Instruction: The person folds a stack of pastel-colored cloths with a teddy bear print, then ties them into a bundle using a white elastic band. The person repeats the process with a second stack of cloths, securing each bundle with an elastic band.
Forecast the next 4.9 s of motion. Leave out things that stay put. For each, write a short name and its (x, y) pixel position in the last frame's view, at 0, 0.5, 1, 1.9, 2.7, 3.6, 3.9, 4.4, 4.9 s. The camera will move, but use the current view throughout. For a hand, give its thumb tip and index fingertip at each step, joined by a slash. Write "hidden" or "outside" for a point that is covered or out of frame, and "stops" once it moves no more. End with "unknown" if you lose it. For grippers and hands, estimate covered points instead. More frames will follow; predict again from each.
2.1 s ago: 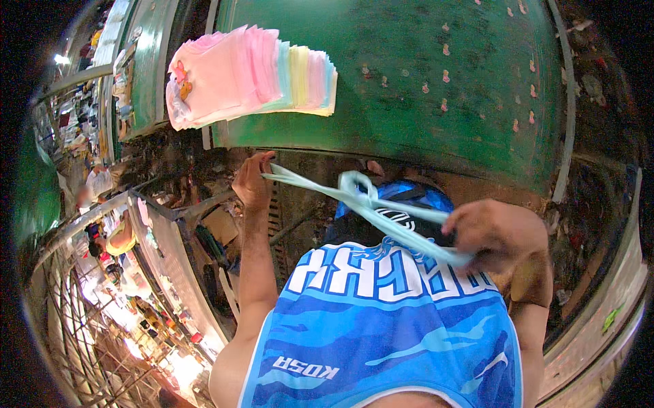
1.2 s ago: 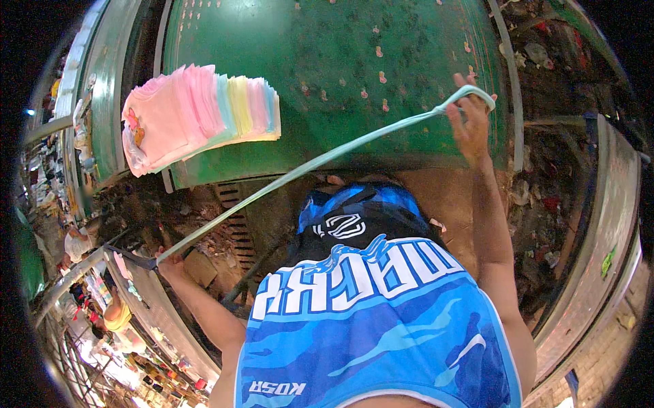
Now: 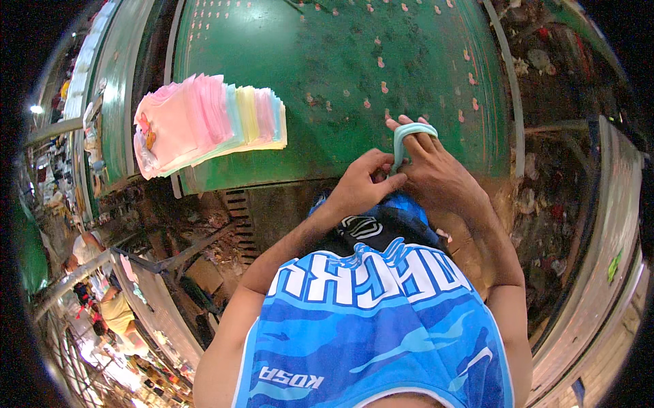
pale mint fabric band: (407, 133) (372, 191) (320, 199) (317, 218) (256, 209) (385, 108) (361, 157) (344, 137) (344, 137)
left hand: (398, 175)/(395, 168) (295, 222)/(301, 231) (223, 263)/(244, 253) (292, 239)/(293, 201) (91, 219)/(95, 223) outside (287, 77)/(283, 85) (348, 151)/(336, 156) (327, 178)/(342, 172)
right hand: (403, 180)/(397, 168) (418, 168)/(416, 151) (374, 185)/(357, 147) (291, 255)/(311, 254) (479, 184)/(465, 199) (452, 284)/(449, 277) (396, 298)/(401, 291) (371, 229)/(372, 222) (345, 199)/(331, 203)

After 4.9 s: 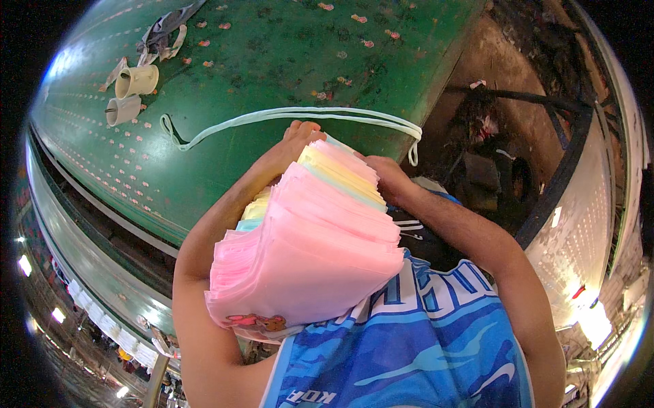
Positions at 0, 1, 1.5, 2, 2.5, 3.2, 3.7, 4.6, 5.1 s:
stack of pastel cloths with teddy bear print: (309, 245) (303, 248) (269, 253) (235, 268) stops
pale mint fabric band: (296, 113) (283, 110) (229, 121) (252, 139) (372, 264) (209, 251) (221, 232) (218, 239) (217, 246)
left hand: (322, 160)/(325, 140) (342, 173)/(332, 160) (329, 163)/(325, 162) (242, 123)/(240, 109) (161, 192)/(157, 191) (192, 204)/(181, 191) (200, 265)/(186, 251) (242, 289)/(237, 292) (207, 296)/(210, 283)
right hand: (356, 152)/(351, 168) (377, 145)/(379, 138) (333, 195)/(328, 188) (408, 233)/(396, 221) (434, 380)/(397, 377) outside (164, 316)/(154, 316) (222, 265)/(207, 307) (203, 235)/(185, 244)

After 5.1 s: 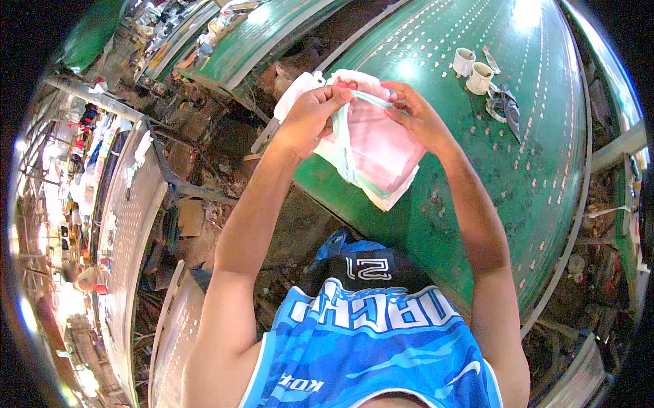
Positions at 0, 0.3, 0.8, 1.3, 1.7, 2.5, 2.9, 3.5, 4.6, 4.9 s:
stack of pastel cloths with teddy bear print: (363, 135) (363, 135) (363, 135) (363, 135) (363, 135) (363, 135) (347, 137) (354, 150) (359, 168) (373, 180)
pale mint fabric band: (345, 112) (357, 115) (373, 125) (428, 118) (448, 146) (401, 145) (370, 145) (366, 141) (382, 186) (407, 210)
left hand: (349, 91)/(355, 100) (362, 89)/(366, 98) (376, 94)/(383, 104) (409, 138)/(410, 128) (412, 180)/(413, 187) (372, 214)/(367, 207) (336, 151)/(332, 148) (323, 168)/(326, 161) (338, 219)/(338, 223) (396, 278)/(389, 259)
right hand: (386, 112)/(382, 90) (424, 125)/(420, 110) (364, 142)/(383, 142) (479, 96)/(471, 92) (506, 85)/(504, 86) (428, 81)/(430, 82) (401, 135)/(402, 117) (396, 140)/(396, 133) (388, 146)/(418, 174) (425, 175)/(442, 198)

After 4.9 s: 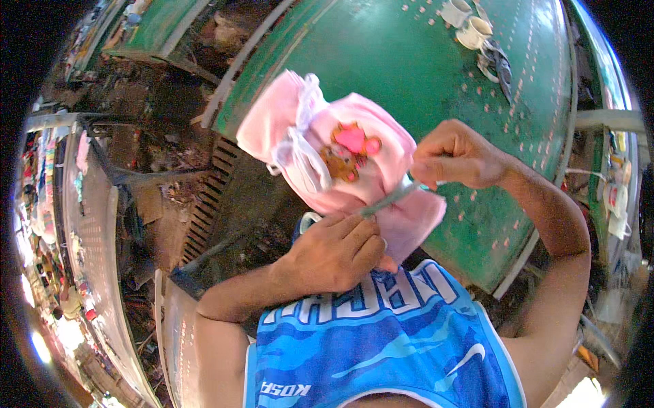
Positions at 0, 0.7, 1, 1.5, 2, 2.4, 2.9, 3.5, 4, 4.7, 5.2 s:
stack of pastel cloths with teddy bear print: (347, 168) (349, 153) (334, 156) stops
pale mint fabric band: (388, 199) (400, 184) (411, 187) (432, 145) (382, 144) (357, 152) (346, 155) (348, 149) (356, 151) (362, 162) (351, 157)
left hand: (379, 264)/(370, 249) (365, 197)/(367, 197) (404, 174)/(401, 184) (433, 151)/(433, 158) (373, 149)/(379, 140) (351, 155)/(351, 122) (334, 149)/(322, 138) (333, 142)/(326, 137) (339, 155)/(340, 164) (354, 142)/(354, 141) (353, 133)/(354, 136)
right hand: (414, 170)/(427, 187) (459, 187)/(460, 177) (440, 220)/(452, 209) (442, 115)/(422, 122) (384, 124)/(375, 97) (358, 137)/(351, 129) (351, 142)/(331, 124) (356, 134)/(353, 122) (354, 121)/(356, 100) (365, 140)/(368, 121) (365, 170)/(355, 166)

